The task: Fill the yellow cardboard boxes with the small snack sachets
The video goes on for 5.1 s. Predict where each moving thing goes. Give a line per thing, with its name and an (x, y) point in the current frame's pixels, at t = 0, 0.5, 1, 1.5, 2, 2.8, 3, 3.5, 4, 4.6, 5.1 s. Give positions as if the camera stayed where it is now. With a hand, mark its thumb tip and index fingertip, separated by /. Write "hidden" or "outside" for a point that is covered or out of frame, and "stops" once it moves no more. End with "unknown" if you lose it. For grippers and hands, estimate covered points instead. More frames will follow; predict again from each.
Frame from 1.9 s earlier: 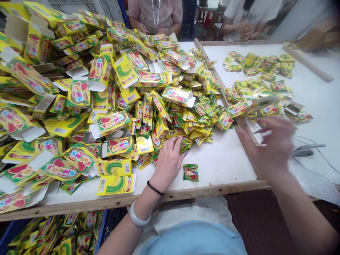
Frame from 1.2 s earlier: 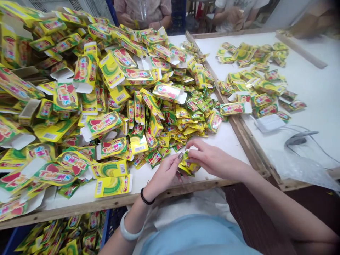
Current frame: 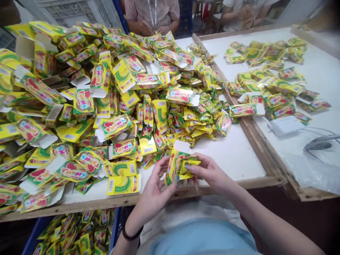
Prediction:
yellow cardboard box: (175, 164) (186, 178) (188, 188) (206, 168) hidden hidden hidden hidden hidden hidden hidden
bunch of yellow snack sachets: (190, 167) (214, 161) (198, 184) hidden hidden hidden hidden hidden hidden hidden hidden
green snack sachets: (193, 171) (193, 171) (193, 171) (193, 171) (193, 168) (184, 160) (184, 162) (196, 162) (210, 163) (192, 174) (196, 189)
yellow cardboard box: (148, 145) (148, 145) (148, 145) (148, 145) (148, 145) (148, 145) (148, 145) (143, 146) (159, 162) (185, 189) (192, 189)
left hand: (175, 181)/(168, 156) (197, 197)/(198, 181) (204, 205)/(203, 179) (208, 195)/(199, 154) (170, 148)/(169, 143) (174, 157)/(176, 158) (186, 167)/(181, 157) (150, 142)/(137, 136) (160, 173)/(163, 150) (203, 187)/(202, 180) (205, 207)/(201, 166)
right hand: (190, 169)/(187, 165) (212, 167)/(208, 159) (204, 192)/(190, 186) (226, 170)/(217, 170) (193, 169)/(197, 170) (190, 165)/(191, 165) (190, 163)/(192, 160) (207, 168)/(197, 165) (209, 168)/(205, 164) (195, 178)/(187, 176) (206, 187)/(202, 194)

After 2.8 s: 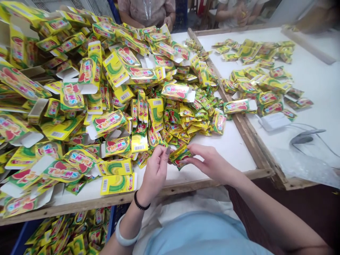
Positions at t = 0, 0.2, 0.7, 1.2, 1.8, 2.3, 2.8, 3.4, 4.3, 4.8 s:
green snack sachets: (181, 156) (181, 157) (192, 157) (206, 158) (189, 169) (193, 184) hidden hidden hidden hidden
yellow cardboard box: (140, 142) (140, 142) (139, 143) (156, 158) (183, 184) (188, 184) (248, 106) hidden hidden hidden
bunch of green and yellow sachets: hidden hidden hidden hidden hidden hidden (156, 159) (173, 163) (210, 155) (241, 103)
yellow box with open white flap: (240, 106) (240, 106) (240, 106) (240, 106) (240, 106) (240, 106) (240, 106) (240, 106) (240, 106) (251, 102)
left hand: (170, 153)/(173, 154) (183, 162)/(178, 153) (146, 139)/(133, 133) (157, 169)/(160, 146) (200, 181)/(199, 174) (201, 200)/(197, 162) (166, 160)/(159, 152) (176, 162)/(175, 162) (205, 153)/(209, 154) (207, 157)/(205, 149)
right hand: (187, 160)/(187, 161) (187, 159)/(189, 155) (203, 163)/(193, 161) (205, 163)/(201, 159) (192, 173)/(184, 171) (203, 181)/(199, 188) (255, 119)/(260, 104) (210, 124)/(206, 123) (207, 161)/(203, 159) (241, 106)/(236, 104)

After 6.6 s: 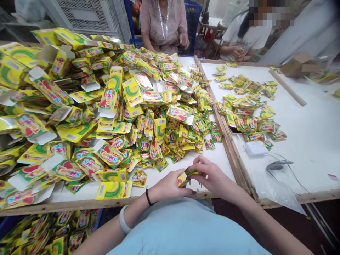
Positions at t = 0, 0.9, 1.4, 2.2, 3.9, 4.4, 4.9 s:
yellow cardboard box: (183, 179) (238, 128) hidden hidden hidden hidden hidden
bunch of snack sachets: hidden hidden hidden (187, 159) hidden hidden (209, 157)
left hand: (195, 194)/(191, 182) (192, 175)/(193, 161) (188, 151)/(190, 145) (191, 162)/(188, 157) (188, 129)/(195, 121) (179, 122)/(185, 112) (189, 118)/(184, 110)
right hand: (193, 175)/(188, 175) (235, 143)/(234, 136) (214, 144)/(211, 140) (198, 160)/(192, 155) unknown

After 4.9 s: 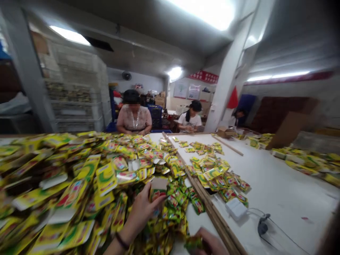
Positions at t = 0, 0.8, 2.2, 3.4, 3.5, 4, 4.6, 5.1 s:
bunch of snack sachets: (193, 244) outside hidden hidden hidden hidden hidden hidden
yellow box with open white flap: (158, 191) outside hidden hidden hidden hidden hidden hidden
bunch of yellow and green sachets: hidden hidden (173, 222) outside outside (170, 230) outside outside
left hand: (162, 197)/(157, 188) outside (157, 230)/(161, 221) outside/(151, 241) (138, 254)/(164, 250) outside outside outside
right hand: (191, 243)/(188, 240) outside (182, 223)/(179, 225) outside outside (177, 238)/(175, 225) outside outside

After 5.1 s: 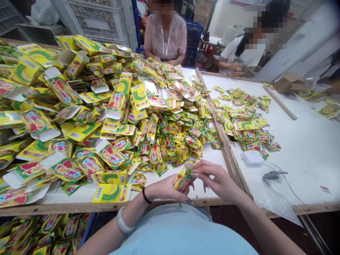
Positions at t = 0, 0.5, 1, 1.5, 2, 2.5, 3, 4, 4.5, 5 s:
yellow cardboard box: (184, 178) (223, 141) hidden hidden hidden hidden hidden hidden hidden hidden
bunch of yellow snack sachets: hidden hidden (192, 163) (184, 162) (192, 164) (190, 164) (201, 154) (183, 172) hidden hidden
yellow cardboard box: (155, 153) (155, 153) (155, 153) (155, 153) (155, 153) (162, 156) (170, 160) (172, 187) (176, 184) (238, 140)
left hand: (192, 206)/(188, 193) (183, 169)/(184, 154) (173, 160)/(172, 163) (181, 159)/(179, 164) (166, 153)/(161, 149) (166, 161)/(153, 147) (180, 165)/(181, 160) (186, 196)/(182, 195) (188, 193)/(186, 189) (169, 160)/(167, 147)
right hand: (197, 177)/(192, 180) (232, 149)/(231, 143) (199, 169)/(194, 165) (190, 163)/(190, 165) (192, 169)/(190, 167) (191, 166)/(190, 162) (203, 153)/(201, 148) (186, 177)/(186, 167) (186, 180)/(181, 182) (227, 151)/(233, 145)

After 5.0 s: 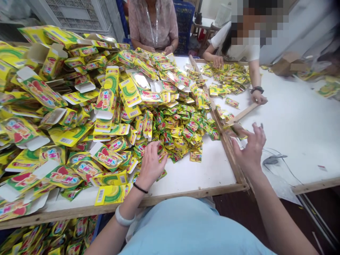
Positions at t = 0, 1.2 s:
left hand: (168, 156)/(165, 143) (165, 163)/(168, 161)
right hand: (227, 143)/(233, 135) (175, 166)/(177, 170)

